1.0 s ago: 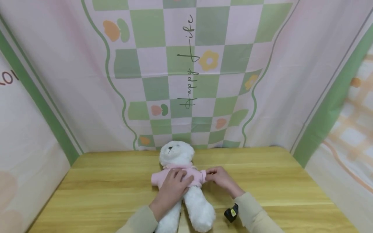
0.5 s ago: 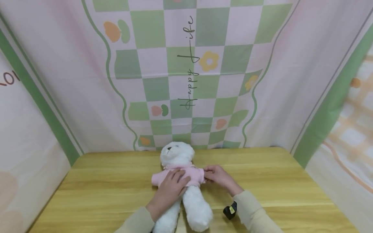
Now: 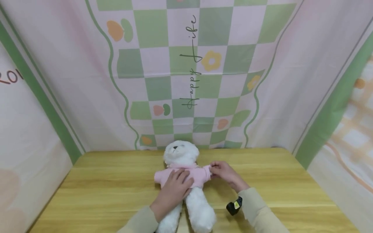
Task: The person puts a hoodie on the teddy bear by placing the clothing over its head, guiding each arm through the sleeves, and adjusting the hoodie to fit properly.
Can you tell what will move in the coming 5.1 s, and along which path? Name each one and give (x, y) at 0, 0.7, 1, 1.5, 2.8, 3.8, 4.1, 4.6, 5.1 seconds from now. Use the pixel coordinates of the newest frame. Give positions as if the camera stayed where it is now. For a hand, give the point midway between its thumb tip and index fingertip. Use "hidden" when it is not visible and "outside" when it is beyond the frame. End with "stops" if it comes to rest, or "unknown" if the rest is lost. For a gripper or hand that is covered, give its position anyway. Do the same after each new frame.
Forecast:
left hand: (200, 185) (203, 187) (202, 184) (201, 179) (175, 176) (169, 173) (171, 174) (174, 175) (169, 172)

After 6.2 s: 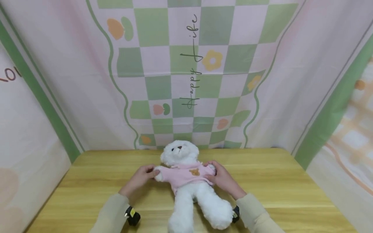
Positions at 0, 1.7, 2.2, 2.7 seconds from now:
left hand: (168, 172) (187, 182) (182, 179) unknown
right hand: (212, 171) (218, 167) (222, 164) unknown

